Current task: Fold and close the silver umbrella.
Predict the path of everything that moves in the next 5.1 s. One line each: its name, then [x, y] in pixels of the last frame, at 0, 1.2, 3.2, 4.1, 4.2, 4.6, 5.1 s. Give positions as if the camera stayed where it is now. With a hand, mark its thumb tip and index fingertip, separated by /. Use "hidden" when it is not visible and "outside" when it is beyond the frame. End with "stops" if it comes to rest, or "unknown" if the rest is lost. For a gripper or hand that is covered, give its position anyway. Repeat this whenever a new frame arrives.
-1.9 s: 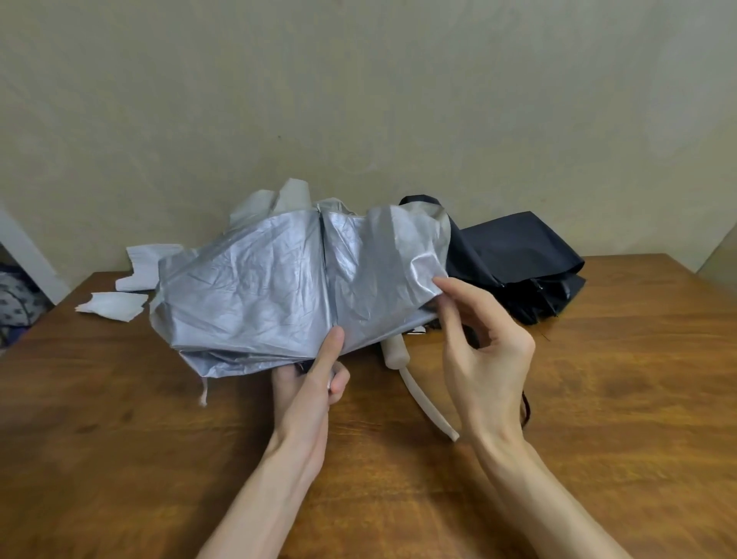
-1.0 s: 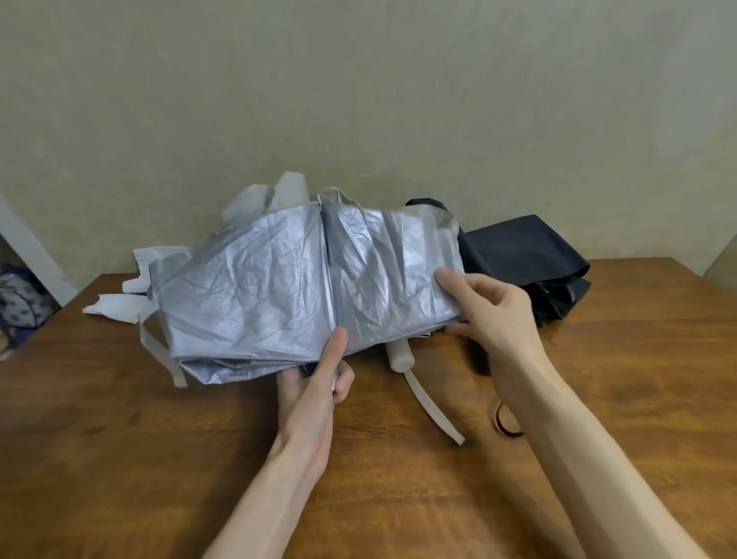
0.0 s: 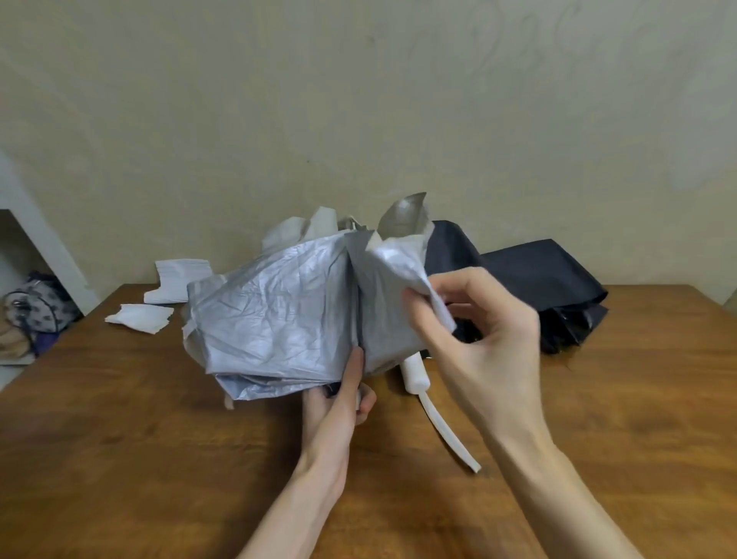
silver folding umbrella: [328, 305] [323, 296] [328, 285] [324, 293] [325, 298] [321, 304] [328, 304]
left hand: [361, 350]/[351, 331] [354, 343]/[364, 346] [356, 357]/[360, 359] [322, 344]/[364, 358] [339, 342]/[359, 363] [332, 343]/[336, 333] [336, 342]/[334, 330]
right hand: [417, 300]/[419, 297] [366, 276]/[352, 259] [285, 299]/[283, 300] [432, 205]/[414, 215] [444, 194]/[428, 208] [453, 297]/[446, 276] [474, 256]/[478, 256]

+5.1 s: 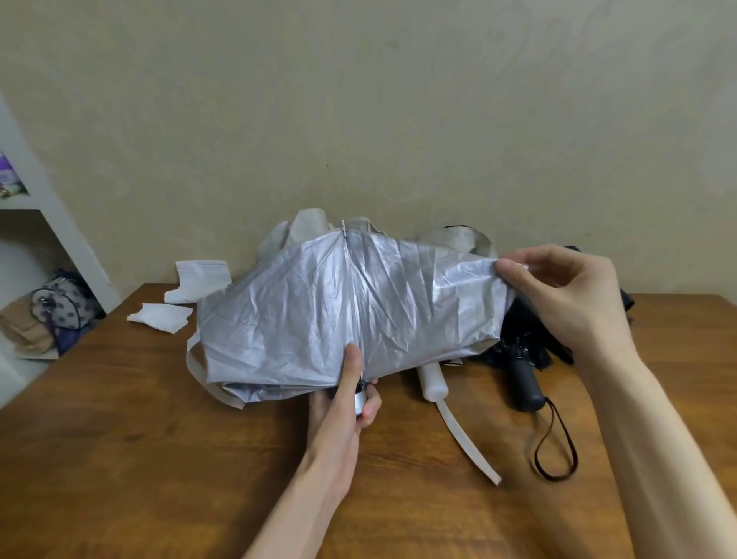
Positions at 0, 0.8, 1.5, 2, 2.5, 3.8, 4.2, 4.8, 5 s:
silver folding umbrella: [348, 309] [342, 306] [339, 306] [311, 312] [319, 307] [332, 307] [358, 297] [351, 311] [355, 308]
left hand: [356, 347]/[352, 335] [361, 348]/[340, 320] [357, 349]/[345, 331] [354, 359]/[355, 354] [341, 343]/[342, 337] [401, 386]/[389, 382] unknown
right hand: [498, 264]/[502, 264] [470, 301]/[467, 302] [460, 302]/[471, 235] [361, 343]/[370, 336] [408, 290]/[410, 288] [370, 309]/[361, 303] [281, 340]/[285, 310] [367, 286]/[342, 275] [414, 214]/[442, 213]

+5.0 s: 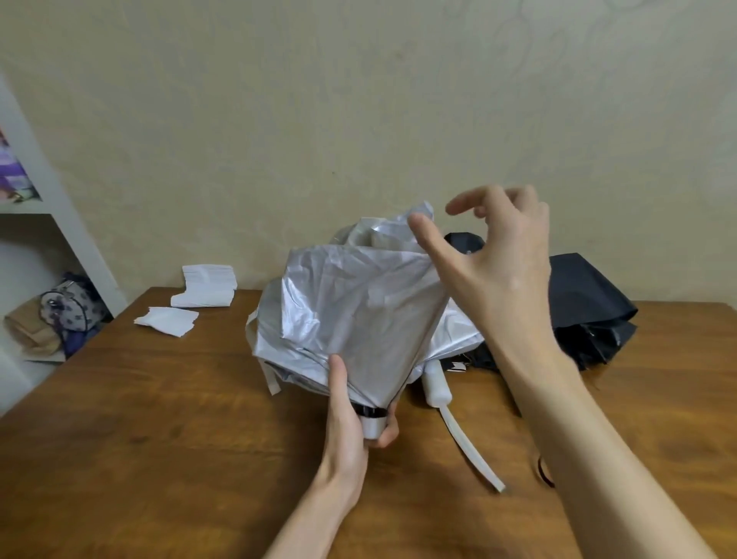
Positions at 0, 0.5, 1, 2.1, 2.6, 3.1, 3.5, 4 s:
left hand: [336, 352]/[396, 385] [324, 350]/[379, 370] [307, 350]/[354, 371] [336, 346]/[365, 362] [328, 343]/[357, 360] [364, 353]/[353, 337] [386, 362]/[377, 368] [375, 361]/[368, 373]
right hand: [418, 222]/[446, 220] [481, 242]/[476, 258] [480, 298]/[480, 294] [473, 291]/[501, 252] [475, 317]/[475, 309] [465, 310]/[450, 299] [464, 354]/[459, 313] [505, 329]/[495, 327]

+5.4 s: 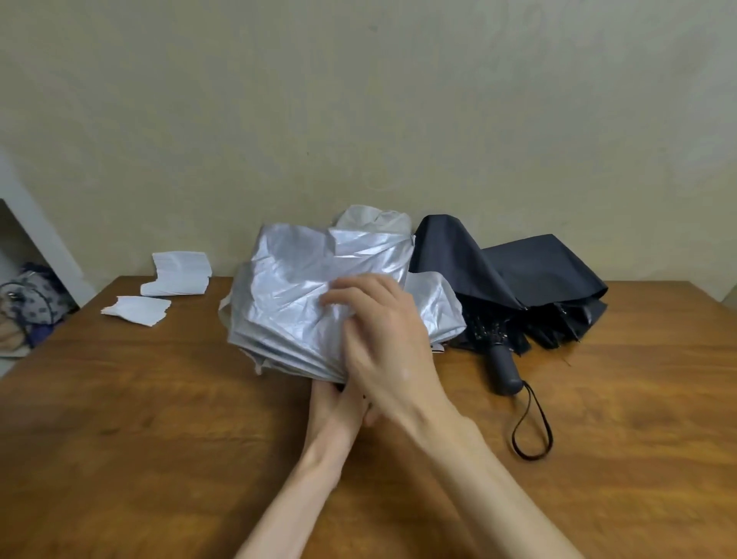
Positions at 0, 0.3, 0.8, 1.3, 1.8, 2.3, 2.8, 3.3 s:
left hand: [365, 367]/[369, 348] [353, 339]/[359, 322] [358, 342]/[371, 350] [336, 332]/[360, 343] [329, 334]/[337, 322] [328, 334]/[325, 318] [336, 335]/[338, 325] [338, 337]/[338, 322]
right hand: [361, 323]/[330, 305] [428, 313]/[392, 279] [388, 346]/[345, 293] [470, 292]/[465, 285] [453, 296]/[480, 274] [474, 299]/[468, 297] [474, 289]/[469, 284] [492, 290]/[482, 287]

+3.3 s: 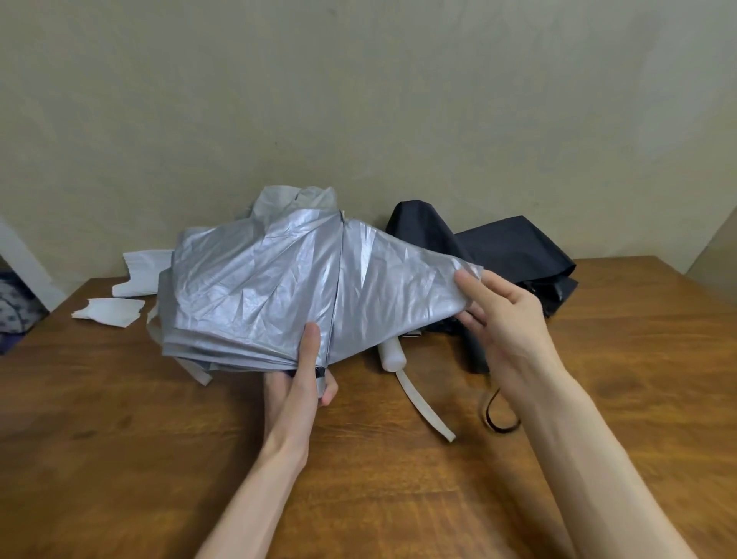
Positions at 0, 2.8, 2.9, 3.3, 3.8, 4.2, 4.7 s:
silver folding umbrella: [309, 286] [321, 286] [302, 287] [309, 285] [317, 281] [315, 282] [325, 279]
right hand: [460, 270]/[451, 268] [277, 283]/[280, 252] [329, 275]/[316, 242] [384, 298]/[380, 305] [411, 259]/[412, 238] [406, 257]/[408, 235] [425, 265]/[428, 243]

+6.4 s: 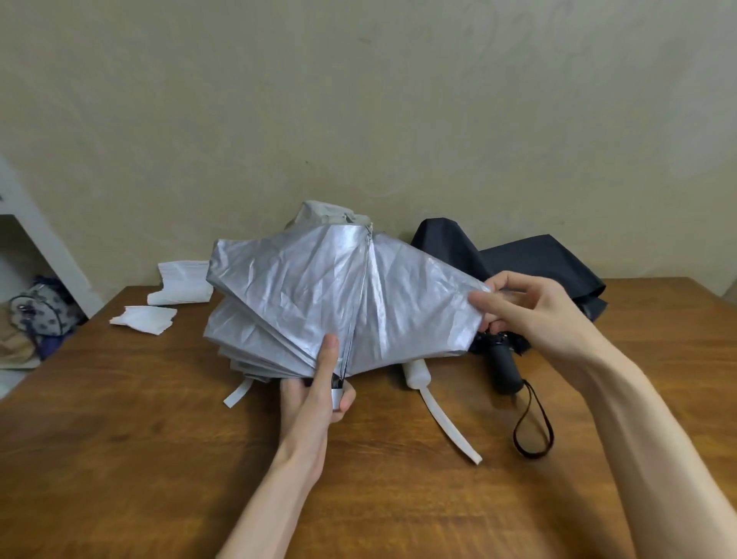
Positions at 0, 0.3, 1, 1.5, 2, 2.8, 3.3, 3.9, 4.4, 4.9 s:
silver folding umbrella: [342, 297] [340, 294] [334, 301] [336, 301] [338, 301] [360, 299] [349, 292] [344, 300] [351, 292] [350, 297]
left hand: [333, 337]/[335, 327] [335, 336]/[341, 326] [382, 365]/[374, 358] [366, 361]/[374, 351] [355, 339]/[370, 358] [368, 347]/[381, 366] [357, 341]/[381, 363] [354, 343]/[376, 352] [342, 338]/[375, 358] [322, 334]/[340, 348]
right hand: [477, 294]/[479, 304] [443, 320]/[443, 318] [353, 297]/[350, 313] [355, 317]/[324, 291] [390, 293]/[413, 250] [371, 300]/[388, 299] [377, 309]/[387, 290] [365, 312]/[386, 307] [415, 316]/[410, 314] [439, 315]/[434, 305]

